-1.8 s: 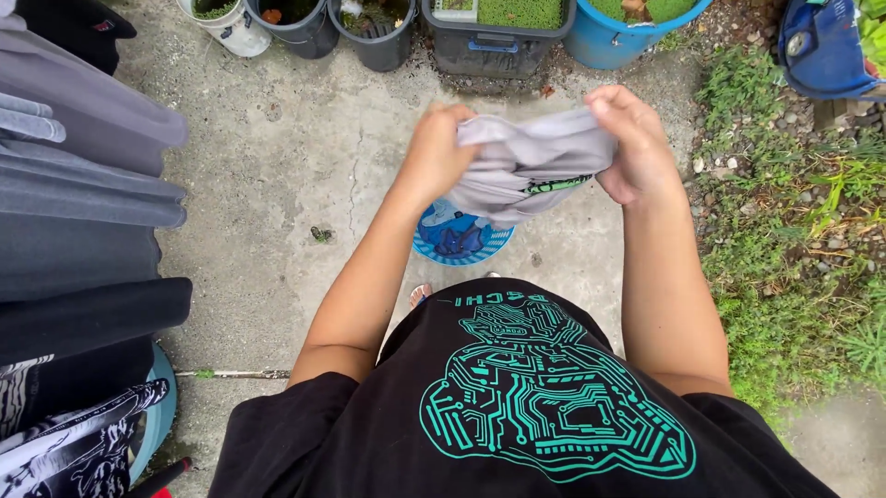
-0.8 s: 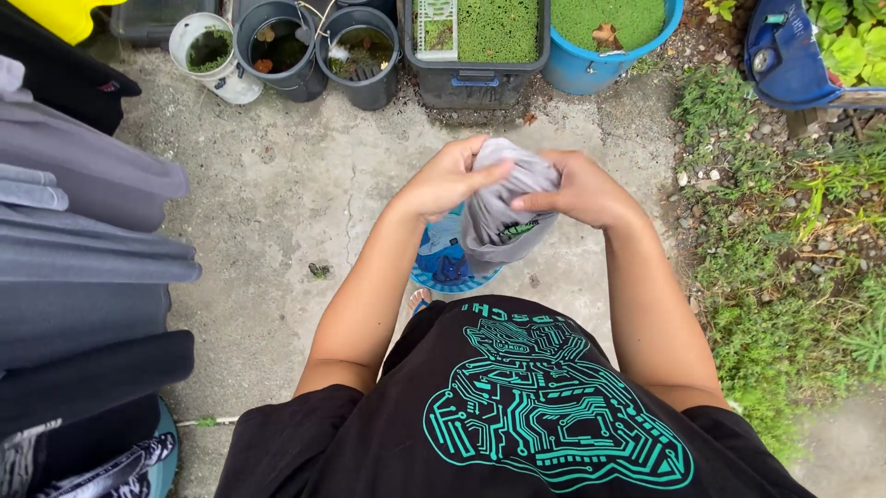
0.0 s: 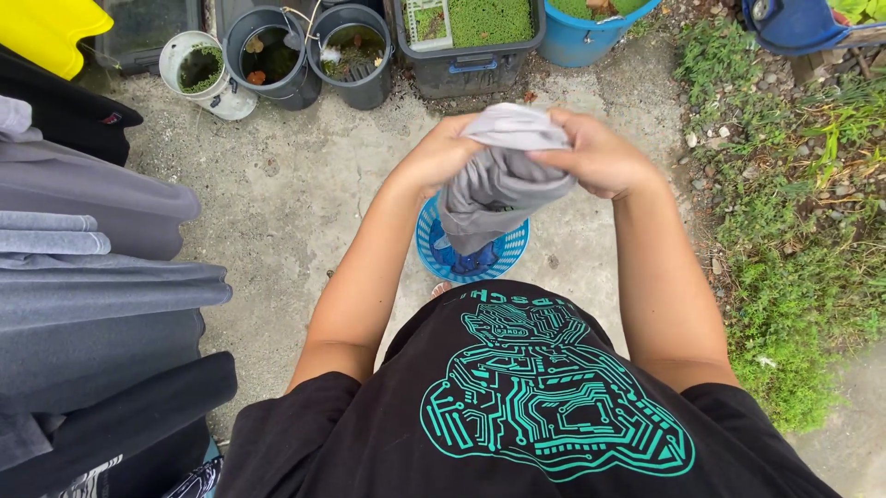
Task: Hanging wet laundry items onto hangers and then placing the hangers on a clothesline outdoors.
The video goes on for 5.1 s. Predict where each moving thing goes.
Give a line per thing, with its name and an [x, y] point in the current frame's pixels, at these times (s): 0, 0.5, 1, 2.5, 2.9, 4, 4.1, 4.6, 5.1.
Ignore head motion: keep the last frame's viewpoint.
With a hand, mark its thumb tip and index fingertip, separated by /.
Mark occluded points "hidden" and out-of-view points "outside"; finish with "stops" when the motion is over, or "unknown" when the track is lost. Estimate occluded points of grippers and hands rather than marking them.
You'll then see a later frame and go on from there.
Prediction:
light gray printed shirt: [501, 174] [500, 190] [511, 180] [527, 173] [533, 168] [520, 174] [523, 174] [523, 175] [517, 181]
left hand: [499, 144]/[507, 136] [497, 147]/[505, 141] [503, 145]/[513, 138] [521, 140]/[520, 124] [532, 142]/[533, 127] [513, 135]/[502, 119] [526, 145]/[511, 123] [519, 149]/[514, 117] [502, 144]/[502, 121]
right hand: [532, 156]/[524, 138] [526, 167]/[516, 150] [529, 167]/[523, 151] [542, 141]/[560, 134] [560, 134]/[570, 121] [528, 143]/[541, 129] [532, 141]/[542, 131] [537, 138]/[547, 131] [532, 143]/[538, 134]

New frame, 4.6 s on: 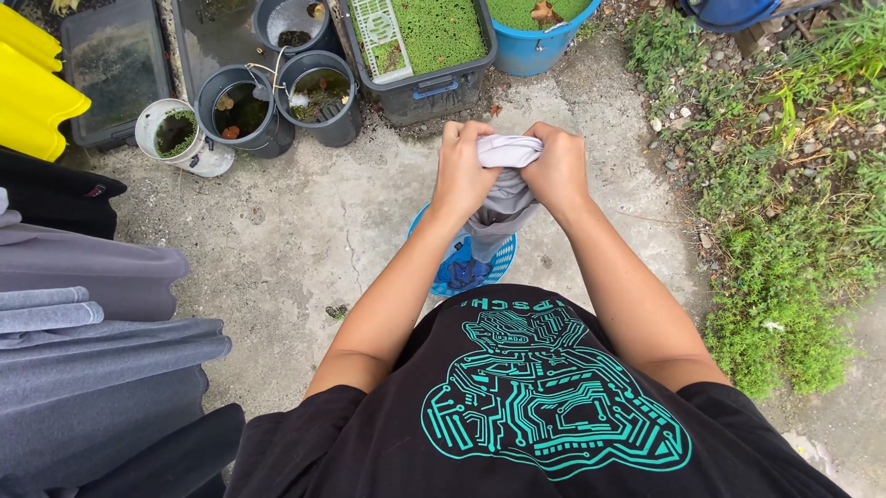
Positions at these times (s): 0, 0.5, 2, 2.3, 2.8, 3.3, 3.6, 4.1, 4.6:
light gray printed shirt: [505, 187] [501, 193] [529, 160] [520, 139] [521, 154] [528, 160] [532, 169] [506, 183] [526, 181]
left hand: [499, 162]/[490, 132] [482, 159]/[479, 137] [520, 151]/[545, 138] [507, 106]/[531, 101] [516, 157]/[497, 133] [470, 189]/[468, 163] [454, 145]/[465, 142] [485, 142]/[485, 120] [497, 166]/[502, 146]
right hand: [515, 150]/[524, 142] [511, 155]/[515, 146] [555, 103]/[543, 103] [564, 118]/[563, 97] [583, 157]/[594, 104] [589, 107]/[584, 93] [632, 139]/[631, 129] [571, 125]/[571, 122] [579, 111]/[564, 108]

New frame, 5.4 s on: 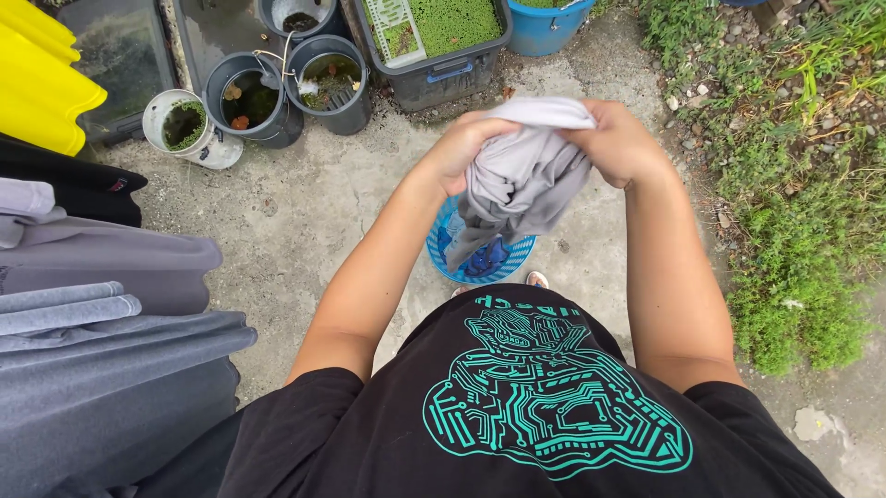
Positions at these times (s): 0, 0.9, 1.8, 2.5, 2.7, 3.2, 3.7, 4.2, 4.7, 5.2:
left hand: [510, 122]/[531, 115] [512, 132]/[520, 131] [514, 148]/[516, 125] [529, 145]/[517, 128] [530, 140]/[529, 122] [514, 139]/[512, 115] [524, 154]/[519, 130] [510, 148]/[503, 125] [514, 151]/[516, 124] [514, 155]/[508, 121]
right hand: [551, 133]/[548, 128] [533, 158]/[528, 135] [537, 167]/[543, 144] [553, 150]/[570, 124] [545, 164]/[561, 138] [536, 150]/[546, 138] [531, 160]/[541, 143] [534, 156]/[538, 138] [541, 151]/[537, 135] [528, 154]/[531, 138]

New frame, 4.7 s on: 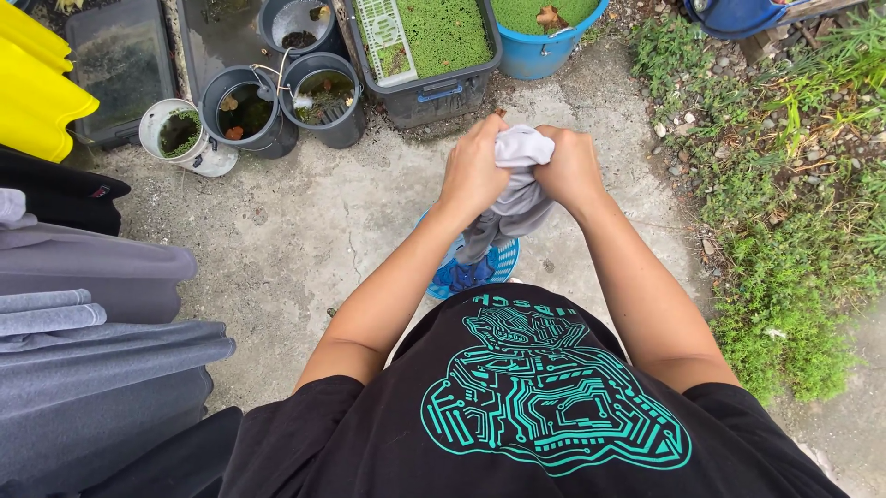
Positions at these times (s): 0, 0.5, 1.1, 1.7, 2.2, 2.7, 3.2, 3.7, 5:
light gray printed shirt: [514, 188] [515, 187] [516, 190] [518, 182] [517, 171] [517, 160] [511, 202] [515, 187] [512, 174]
left hand: [505, 160]/[506, 133] [505, 163]/[498, 130] [520, 160]/[509, 143] [517, 157]/[517, 146] [519, 133]/[530, 142] [509, 144]/[515, 139] [497, 175]/[510, 150] [484, 177]/[490, 163] [493, 199]/[499, 164]
right hand: [531, 159]/[527, 143] [519, 162]/[521, 147] [534, 151]/[533, 133] [531, 149]/[535, 126] [538, 150]/[549, 105] [592, 103]/[598, 99] [574, 182]/[584, 109] [540, 156]/[531, 124] [528, 177]/[515, 148]

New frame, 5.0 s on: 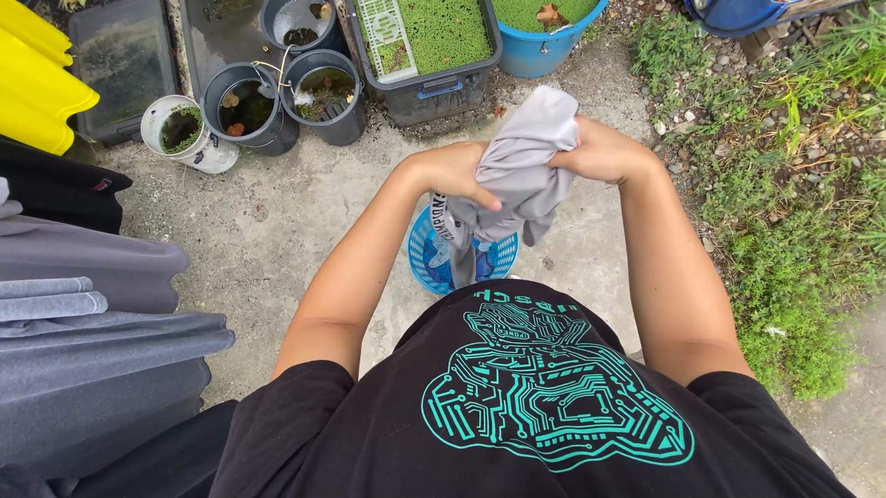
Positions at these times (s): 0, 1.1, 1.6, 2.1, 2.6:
light gray printed shirt: [516, 173] [499, 132] [521, 159] [491, 174] [523, 170]
left hand: [497, 198]/[503, 163] [491, 88]/[500, 79] [390, 96]/[391, 106] [518, 129]/[520, 150] [434, 146]/[434, 141]
right hand: [532, 174]/[519, 146] [564, 83]/[553, 70] [736, 129]/[751, 121] [562, 132]/[563, 123] [593, 169]/[618, 145]

